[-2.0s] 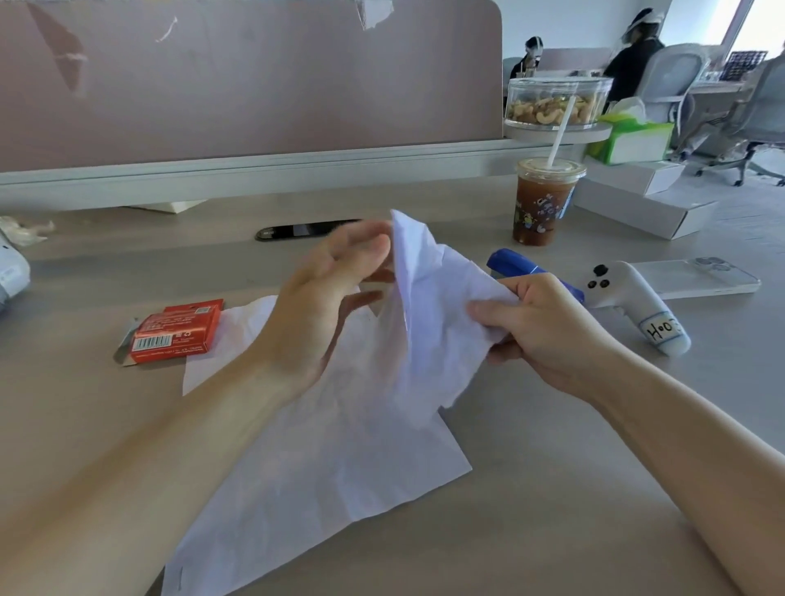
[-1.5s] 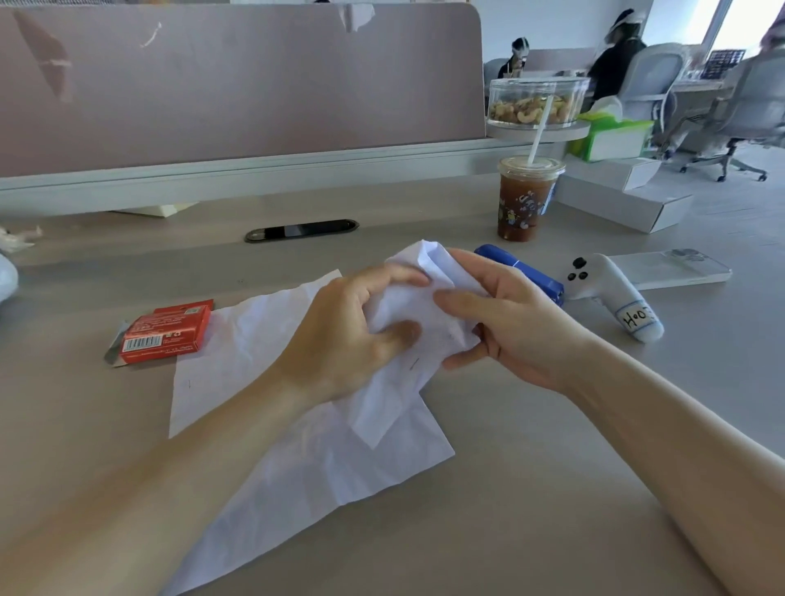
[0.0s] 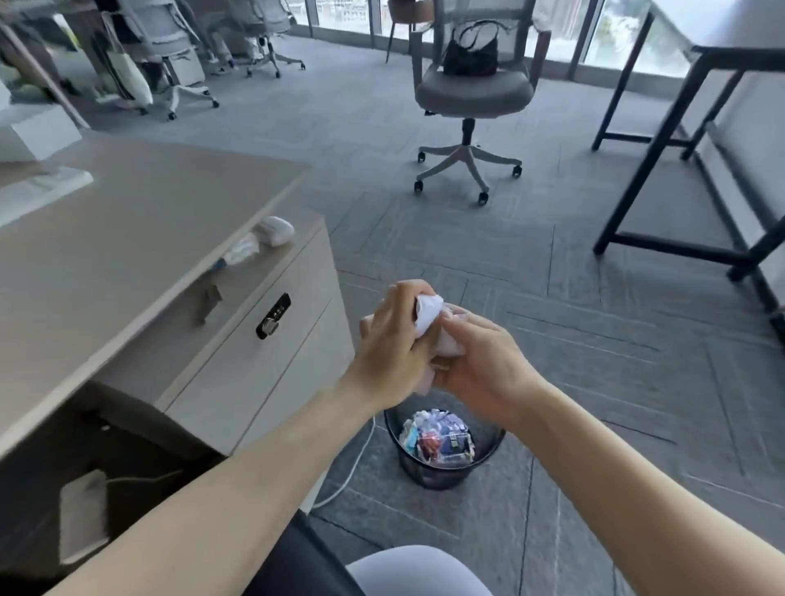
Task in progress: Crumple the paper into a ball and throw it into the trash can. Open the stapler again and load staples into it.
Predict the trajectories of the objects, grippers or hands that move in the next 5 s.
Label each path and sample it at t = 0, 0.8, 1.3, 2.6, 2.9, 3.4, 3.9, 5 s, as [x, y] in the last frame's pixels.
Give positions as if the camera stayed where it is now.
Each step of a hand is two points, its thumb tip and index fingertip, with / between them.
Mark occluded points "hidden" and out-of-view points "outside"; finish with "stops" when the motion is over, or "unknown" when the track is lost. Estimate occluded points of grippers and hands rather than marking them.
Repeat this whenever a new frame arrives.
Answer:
white paper sheet: [429, 326] [443, 409] [443, 409] hidden hidden hidden hidden hidden
left hand: [444, 316]/[433, 300] [411, 377]/[419, 356] [377, 335]/[383, 337] outside outside outside unknown
right hand: [437, 314]/[408, 319] [454, 393]/[457, 366] [418, 320]/[415, 325] outside outside outside outside outside

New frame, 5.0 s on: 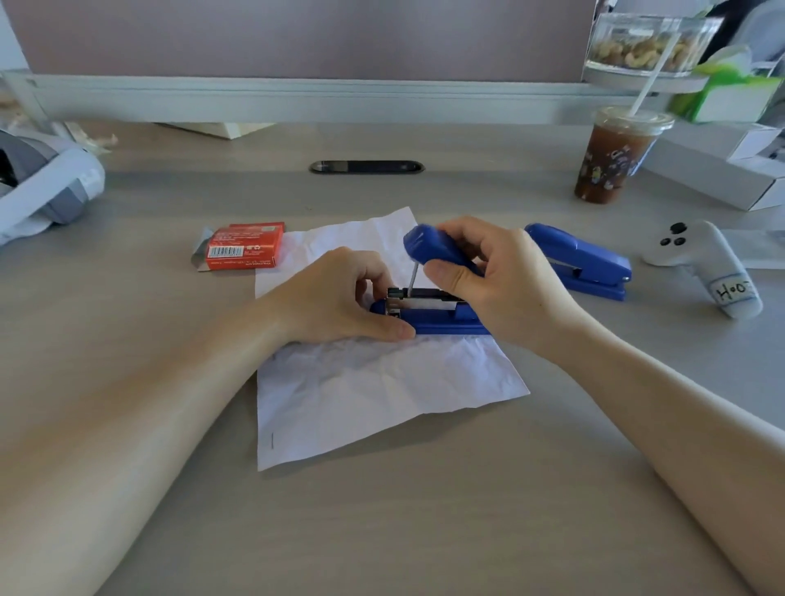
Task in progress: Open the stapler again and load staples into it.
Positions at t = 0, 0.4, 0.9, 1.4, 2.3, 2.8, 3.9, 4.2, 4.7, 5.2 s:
strip of metal staples: hidden hidden hidden hidden hidden hidden [248, 191] [361, 241] [420, 282] [411, 296]
left hand: [411, 325]/[391, 304] [413, 327]/[392, 307] [403, 330]/[378, 308] [402, 331]/[378, 310] [193, 229]/[213, 227] [203, 252]/[208, 226] [247, 196]/[244, 186] [365, 252]/[374, 238] [398, 311]/[397, 281] [397, 326]/[391, 304]
right hand: [427, 263]/[421, 248] [491, 246]/[492, 222] [543, 299]/[548, 269] [538, 330]/[528, 302] [274, 238]/[274, 231] [262, 261]/[254, 243] [268, 195]/[262, 193] [377, 245]/[381, 243] [435, 285]/[428, 281] [427, 293]/[421, 290]

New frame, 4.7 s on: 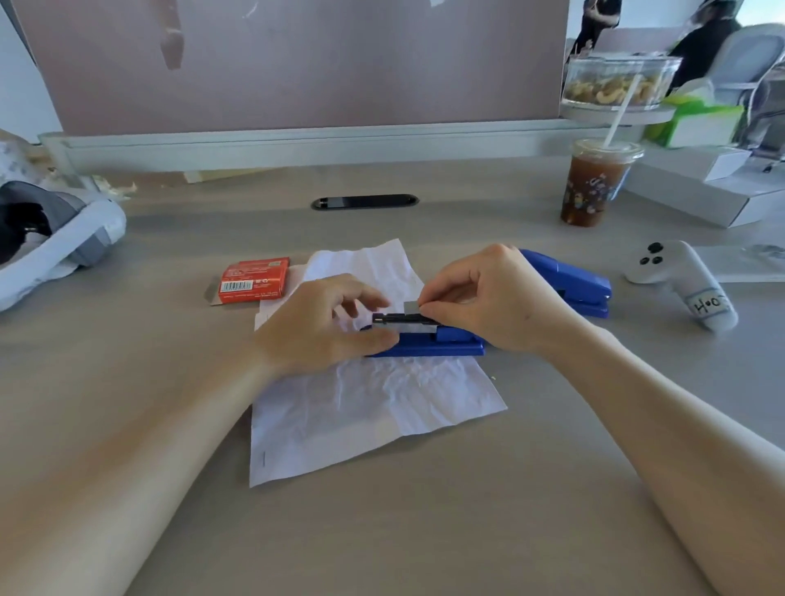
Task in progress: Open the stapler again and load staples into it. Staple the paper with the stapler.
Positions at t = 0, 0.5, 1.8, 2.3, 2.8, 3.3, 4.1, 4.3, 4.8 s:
blue stapler: [429, 338] [426, 339] [417, 336] [441, 335] [438, 335] [431, 331] [404, 334] [420, 323] [508, 307]
left hand: [393, 335]/[392, 307] [392, 348]/[387, 329] [391, 347]/[387, 325] [401, 349]/[393, 328] [402, 348]/[395, 328] [401, 350]/[387, 331] [382, 355]/[375, 332] [384, 359]/[379, 324] [386, 376]/[390, 309]
right hand: [426, 310]/[419, 306] [419, 318]/[414, 315] [407, 334]/[386, 310] [538, 356]/[529, 329] [565, 305]/[548, 272] [415, 284]/[407, 255] [382, 322]/[367, 319] [404, 324]/[404, 317] [491, 302]/[475, 278]

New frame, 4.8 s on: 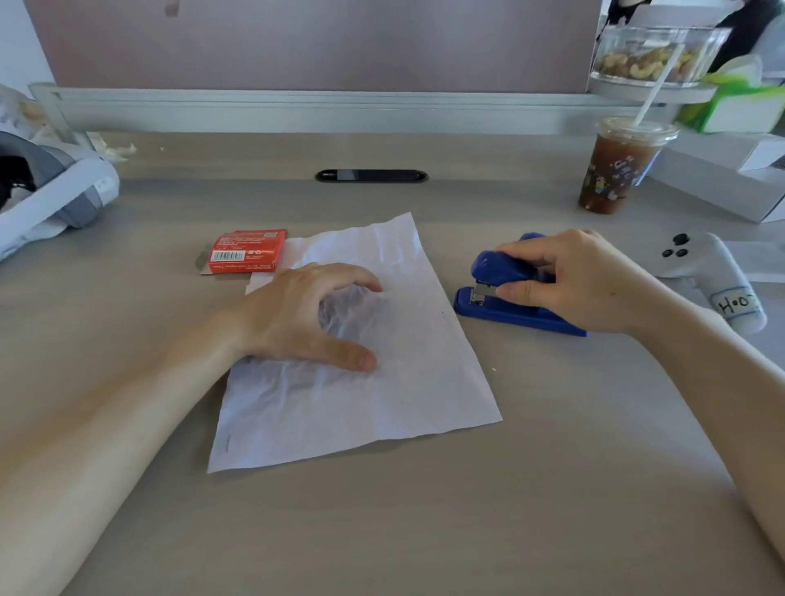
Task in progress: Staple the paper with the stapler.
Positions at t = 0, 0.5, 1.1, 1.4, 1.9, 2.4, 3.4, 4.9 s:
white paper sheet: [356, 338] [348, 346] [347, 342] [354, 341] [344, 350] [344, 350] [344, 350] [390, 334]
blue stapler: [515, 295] [512, 300] [497, 300] [489, 301] [487, 310] [479, 315] [476, 313] [630, 305]
left hand: [378, 361]/[388, 290] [372, 359]/[389, 295] [372, 355]/[388, 294] [397, 354]/[395, 316] [389, 375]/[420, 326] [388, 372]/[421, 325] [388, 371]/[415, 330] [382, 315]/[373, 264]
right hand: [498, 288]/[482, 261] [489, 294]/[470, 264] [473, 293]/[455, 270] [464, 293]/[444, 277] [443, 263]/[439, 282] [443, 272]/[431, 293] [439, 265]/[430, 281] [458, 291]/[457, 290]

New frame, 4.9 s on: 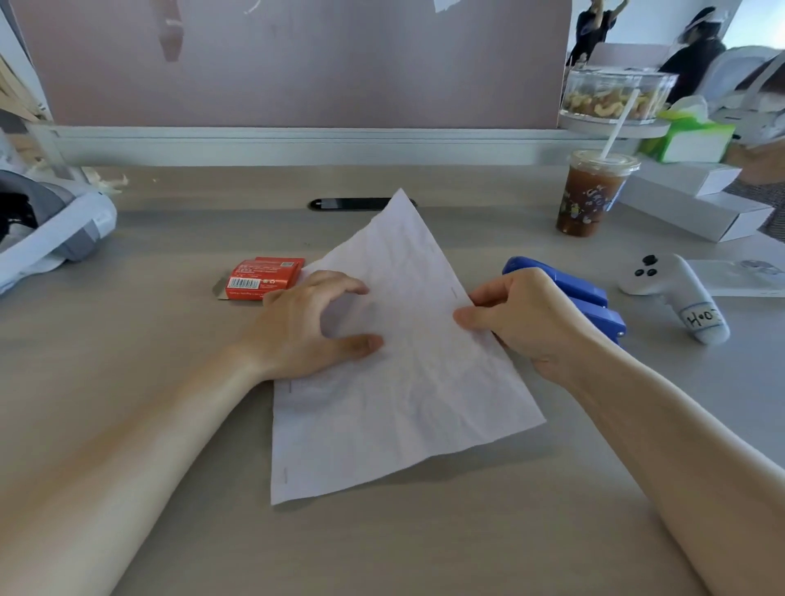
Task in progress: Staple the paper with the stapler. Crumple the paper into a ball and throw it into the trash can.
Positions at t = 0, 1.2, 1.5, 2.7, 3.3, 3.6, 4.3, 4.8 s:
white paper sheet: [392, 356] [420, 345] [421, 343] [441, 345] [402, 307] [466, 305] outside hidden
left hand: [385, 339]/[373, 290] [401, 280]/[421, 288] [372, 240]/[366, 256] [334, 283]/[349, 282] [385, 287]/[396, 239] [456, 280]/[487, 242] outside unknown
right hand: [454, 314]/[453, 313] [482, 269]/[468, 272] [474, 271]/[470, 275] [509, 275]/[499, 270] [477, 272]/[441, 249] [461, 292]/[451, 256] outside unknown

